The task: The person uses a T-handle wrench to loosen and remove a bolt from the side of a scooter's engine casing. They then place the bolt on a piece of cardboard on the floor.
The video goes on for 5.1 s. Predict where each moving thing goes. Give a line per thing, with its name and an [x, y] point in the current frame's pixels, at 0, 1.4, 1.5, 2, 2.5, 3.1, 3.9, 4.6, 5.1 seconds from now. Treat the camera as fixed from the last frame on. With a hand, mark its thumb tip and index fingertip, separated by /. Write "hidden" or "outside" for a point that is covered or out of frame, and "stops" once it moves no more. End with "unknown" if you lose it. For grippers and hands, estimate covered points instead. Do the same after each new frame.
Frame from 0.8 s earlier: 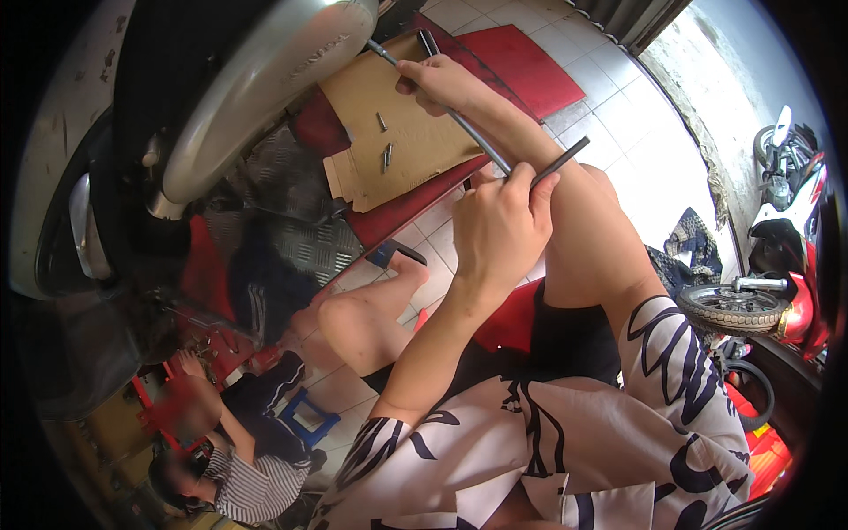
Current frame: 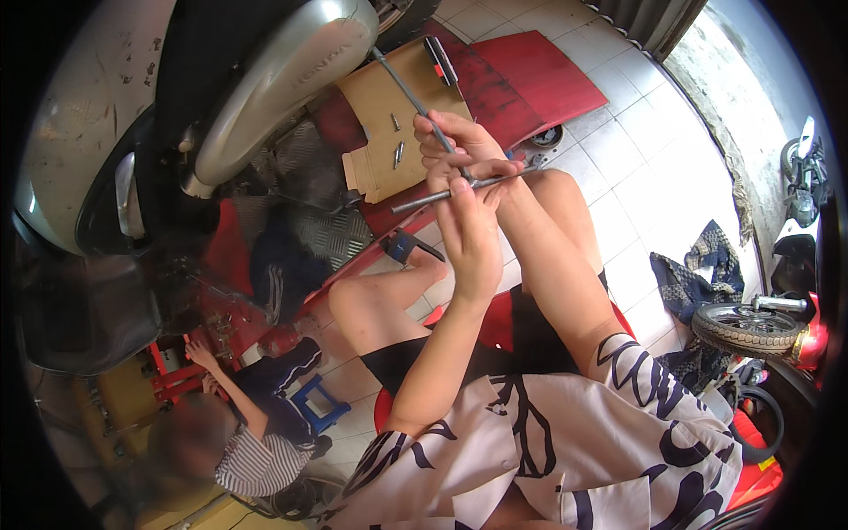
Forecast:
metal T-handle wrench: [427, 117] [419, 126] [410, 127] [411, 135] [420, 130] [420, 128] [424, 127] [423, 132] [415, 132]
left hand: [449, 178]/[478, 161] [424, 209]/[408, 197] [428, 212]/[423, 206] [448, 223]/[400, 189] [477, 220]/[419, 179] [503, 239]/[456, 195] [501, 247]/[452, 204] [487, 245]/[433, 196] [490, 244]/[423, 204]
right hand: [433, 112]/[430, 131] [417, 106]/[408, 125] [416, 114]/[409, 138] [399, 114]/[395, 134] [409, 101]/[401, 119] [410, 95]/[399, 111] [409, 92]/[397, 105] stops

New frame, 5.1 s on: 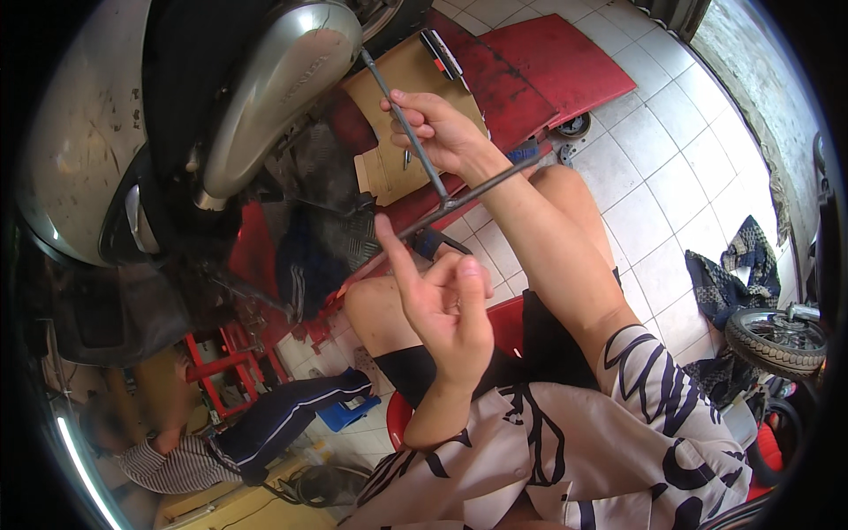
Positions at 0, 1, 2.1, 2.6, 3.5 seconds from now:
metal T-handle wrench: [409, 135] [531, 80] [542, 80] [541, 79] [439, 128]
small steel bolt: hidden hidden [364, 55] [395, 92] [375, 168]
left hand: [477, 256]/[409, 213] [355, 78]/[366, 63] [364, 70]/[374, 59] [392, 99]/[403, 101] [484, 183]/[500, 183]
right hand: [395, 92]/[385, 106] [538, 62]/[528, 70] [546, 64]/[537, 68] [544, 61]/[537, 68] [436, 128]/[434, 157]

